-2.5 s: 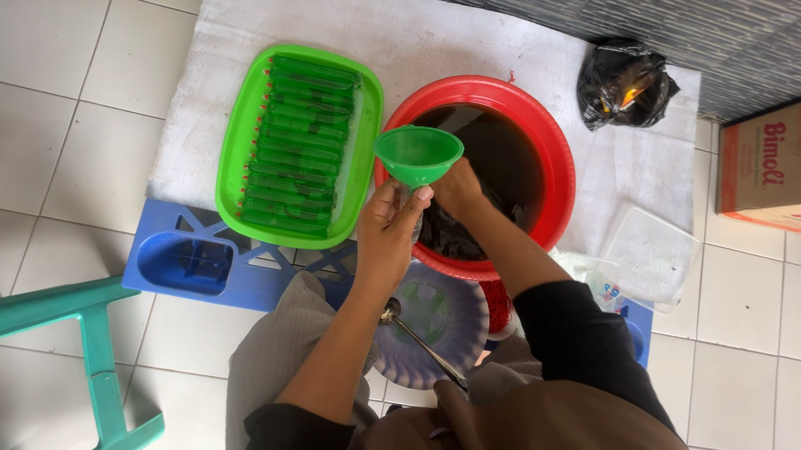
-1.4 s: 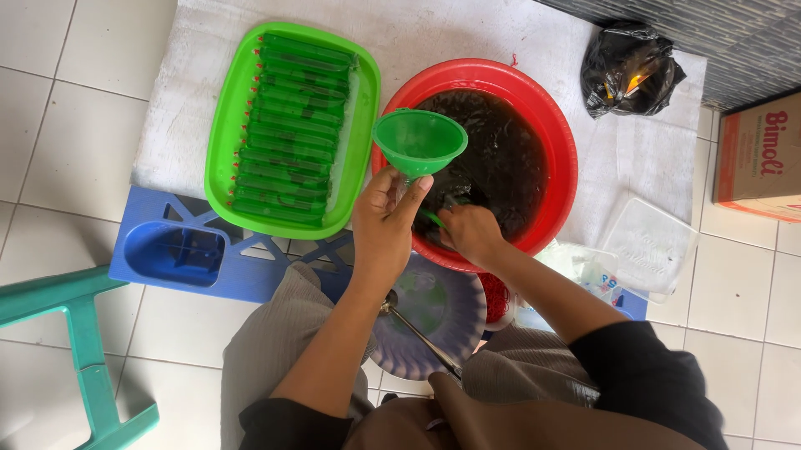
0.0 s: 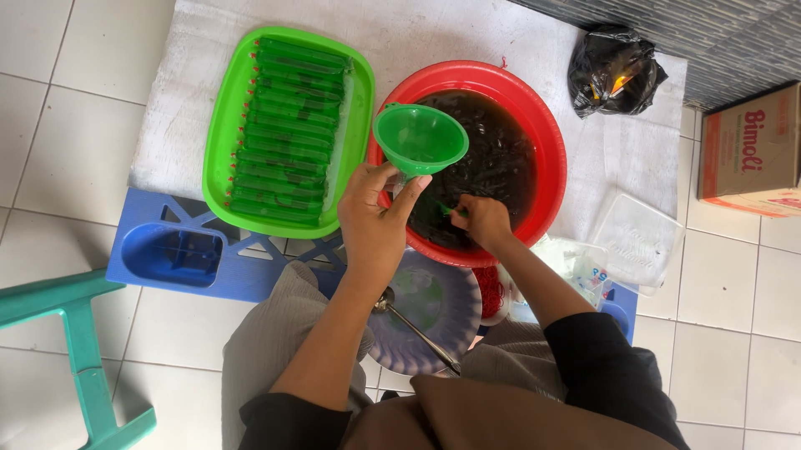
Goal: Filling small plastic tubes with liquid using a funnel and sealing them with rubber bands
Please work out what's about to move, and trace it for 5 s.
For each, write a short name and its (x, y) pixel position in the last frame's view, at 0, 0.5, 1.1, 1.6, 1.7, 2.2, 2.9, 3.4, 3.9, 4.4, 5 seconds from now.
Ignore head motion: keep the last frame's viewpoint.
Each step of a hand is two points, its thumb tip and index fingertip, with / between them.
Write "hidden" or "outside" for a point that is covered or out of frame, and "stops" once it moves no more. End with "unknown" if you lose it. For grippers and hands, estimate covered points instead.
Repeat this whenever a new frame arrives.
green plastic funnel: (421, 139) (409, 138) (461, 155) (494, 173) (494, 173) (494, 176) (463, 148) (440, 138) (435, 139) (445, 140) (491, 165)
green plastic ladle: (446, 210) (429, 193) (541, 135) (545, 152) (543, 156) (550, 181) (517, 160) (470, 209) (439, 205) (498, 147) (564, 145)
left hand: (425, 179)/(412, 164) (410, 174)/(399, 162) (459, 192)/(447, 177) (492, 200)/(483, 186) (491, 200)/(484, 187) (482, 194)/(482, 182) (453, 178)/(457, 169) (428, 169)/(435, 161) (421, 166)/(428, 161) (440, 170)/(442, 167) (482, 191)/(479, 185)
right hand: (451, 213)/(464, 214) (458, 199)/(465, 211) (587, 162)/(590, 183) (604, 172)/(613, 199) (602, 179)/(611, 202) (586, 209)/(610, 210) (529, 186)/(539, 179) (479, 208)/(484, 207) (470, 204)/(471, 208) (541, 163)/(541, 166) (629, 168)/(630, 180)

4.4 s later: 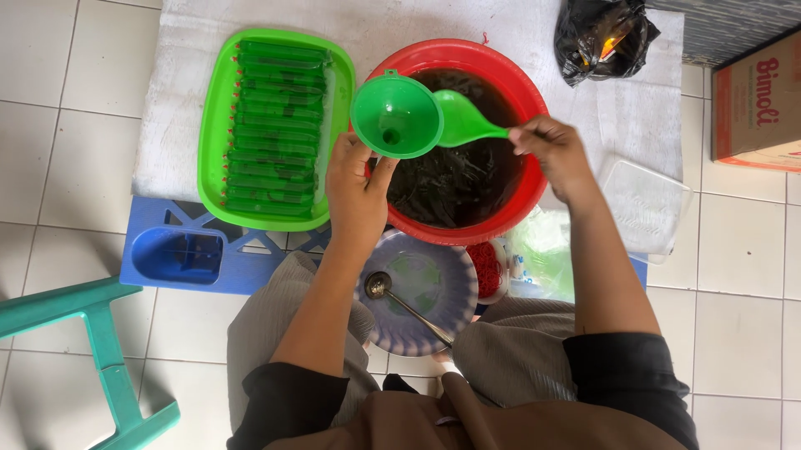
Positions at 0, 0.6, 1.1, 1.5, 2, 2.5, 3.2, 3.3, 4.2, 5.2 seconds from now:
green plastic funnel: (396, 116) (447, 137) (443, 146) (431, 128) (410, 120) (398, 116) (397, 114) (404, 115) (445, 133) (440, 134)
green plastic ladle: (469, 122) (516, 110) (500, 122) (508, 94) (501, 139) (458, 176) (445, 152) (462, 138) (512, 95) (508, 101)
left hand: (393, 146)/(396, 144) (441, 164)/(439, 159) (440, 164)/(437, 160) (427, 158)/(425, 150) (406, 148)/(407, 139) (393, 144)/(396, 134) (393, 142)/(396, 131) (400, 143)/(403, 134) (444, 164)/(440, 157) (438, 162)/(436, 151)
right hand: (513, 134)/(514, 137) (583, 126)/(585, 138) (557, 146)/(562, 139) (570, 132)/(576, 138) (519, 158)/(526, 152) (470, 175)/(479, 176) (468, 154)/(469, 159) (484, 142)/(484, 148) (582, 109)/(587, 123) (567, 124)/(579, 118)

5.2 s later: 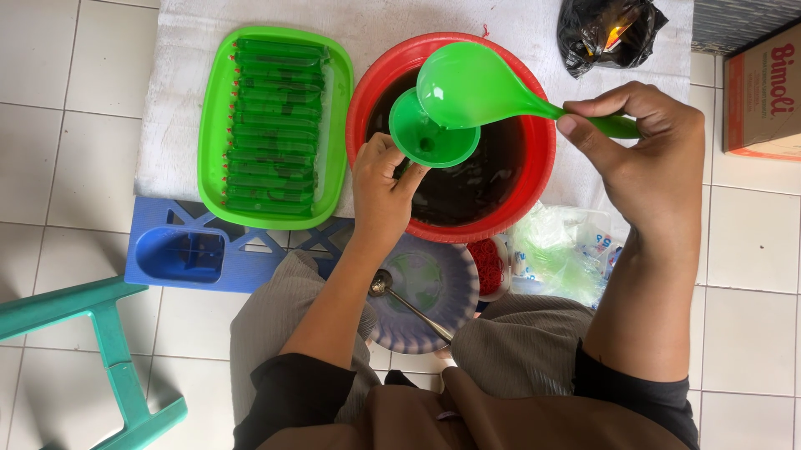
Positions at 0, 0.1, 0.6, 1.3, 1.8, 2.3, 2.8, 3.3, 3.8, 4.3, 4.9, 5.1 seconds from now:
green plastic funnel: (433, 130) (432, 129) (424, 122) (399, 114) (402, 112) (431, 125) (437, 131) (437, 131) (437, 132) (437, 131) (425, 139) (424, 150)
green plastic ladle: (499, 95) (495, 96) (503, 83) (430, 198) (473, 137) (530, 87) (514, 96) (509, 96) (503, 96) (502, 91) (487, 180) (442, 234)
left hand: (431, 158)/(429, 147) (430, 157)/(428, 150) (422, 157)/(420, 149) (398, 143)/(401, 143) (403, 143)/(406, 143) (429, 157)/(426, 152) (433, 161)/(430, 159) (432, 161)/(431, 157) (432, 161)/(430, 160) (432, 161)/(428, 160) (425, 162)/(424, 160) (426, 167)/(426, 163)
right hand: (560, 117)/(572, 112) (558, 121)/(572, 112) (531, 109)/(540, 102) (466, 191)/(468, 193) (523, 143)/(525, 149) (598, 103)/(602, 114) (588, 108)/(595, 124) (582, 111)/(589, 127) (573, 115)/(583, 123) (575, 110)/(579, 121) (521, 205)/(524, 197) (492, 258)/(484, 246)

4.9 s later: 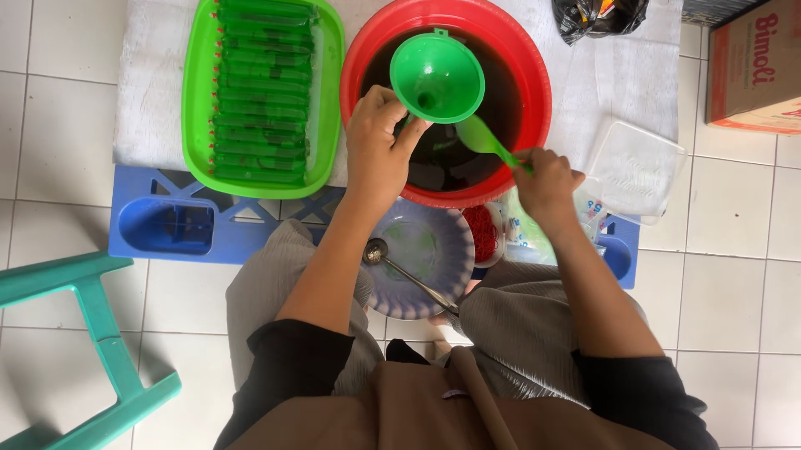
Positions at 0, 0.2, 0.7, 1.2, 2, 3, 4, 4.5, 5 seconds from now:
green plastic funnel: (437, 79) (440, 85) (451, 96) (519, 98) (388, 254) stops
green plastic ladle: (486, 141) (443, 194) (413, 251) (411, 234) stops
clear plastic tube: hidden hidden (420, 160) (442, 171) (447, 164) (454, 154) (442, 189) (441, 191) (444, 218)
left hand: (429, 115)/(428, 114) (430, 119)/(431, 116) (441, 131)/(444, 121) (460, 140)/(470, 124) (462, 143)/(469, 133) (475, 145)/(481, 125) (455, 97)/(462, 109) (434, 95)/(446, 108) (476, 140)/(481, 151)
right hand: (517, 169)/(520, 161) (490, 220)/(483, 209) (432, 265)/(437, 255) (521, 139)/(533, 131) (467, 163)/(476, 138) (470, 139)/(478, 136) (437, 184)/(430, 170) (451, 169)/(420, 175) (476, 133)/(463, 140)

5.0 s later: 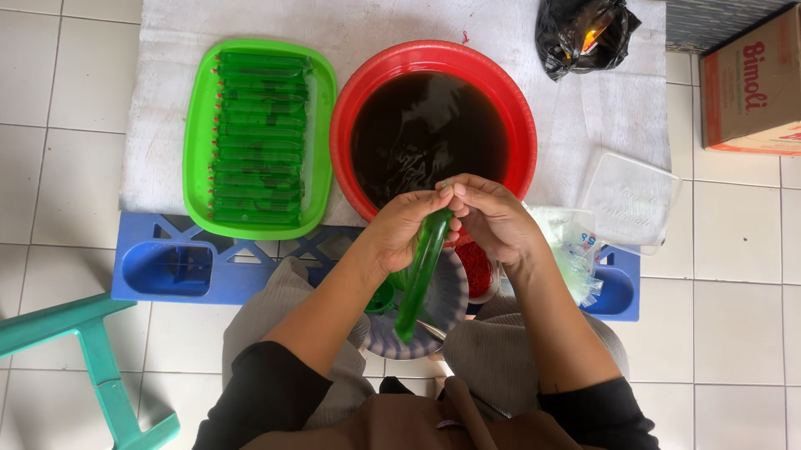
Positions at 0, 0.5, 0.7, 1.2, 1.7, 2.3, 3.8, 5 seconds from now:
clear plastic tube: (423, 269) (417, 245) (419, 216) (448, 239) (397, 230) (400, 235) (327, 167) (365, 249)
red rubber band: hidden hidden hidden hidden hidden hidden (357, 206) (435, 184)
left hand: (453, 192)/(458, 202) (410, 172)/(418, 180) (404, 165)/(414, 174) (416, 159)/(431, 176) (395, 156)/(413, 161) (405, 162)/(422, 167) (329, 168)/(329, 178) (405, 195)/(406, 215)
right hand: (449, 188)/(439, 193) (444, 208)/(444, 180) (411, 248)/(436, 228) (463, 236)/(434, 257) (478, 276)/(477, 275) (477, 258)/(479, 256) (388, 221)/(382, 229) (481, 170)/(477, 182)

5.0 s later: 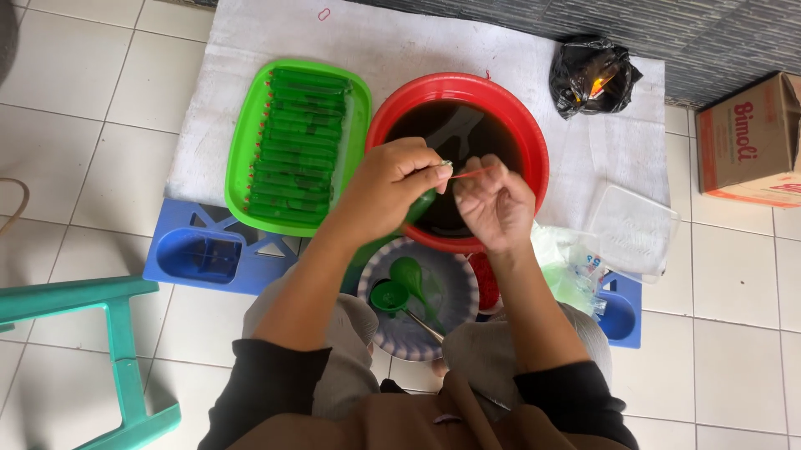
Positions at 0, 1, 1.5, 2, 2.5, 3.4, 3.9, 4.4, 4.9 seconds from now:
clear plastic tube: (407, 219) (443, 207) (503, 101) (594, 229) (466, 189) (427, 224) (452, 224) (435, 199) (436, 195)
red rubber band: (467, 174) (488, 164) hidden hidden hidden (429, 227) (444, 202) (439, 191) hidden
left hand: (445, 174)/(444, 192) (468, 165)/(466, 188) (481, 157)/(479, 181) (502, 173)/(498, 201) (440, 179)/(448, 192) (423, 193)/(428, 201) (439, 186)/(448, 192) (433, 174)/(440, 180) (426, 175)/(432, 172)
right hand: (504, 168)/(500, 179) (510, 159)/(509, 170) (459, 204)/(470, 213) (489, 195)/(485, 207) (446, 211)/(444, 193) (430, 225)/(430, 222) (454, 203)/(455, 208) (430, 217)/(449, 218) (453, 185)/(440, 184)

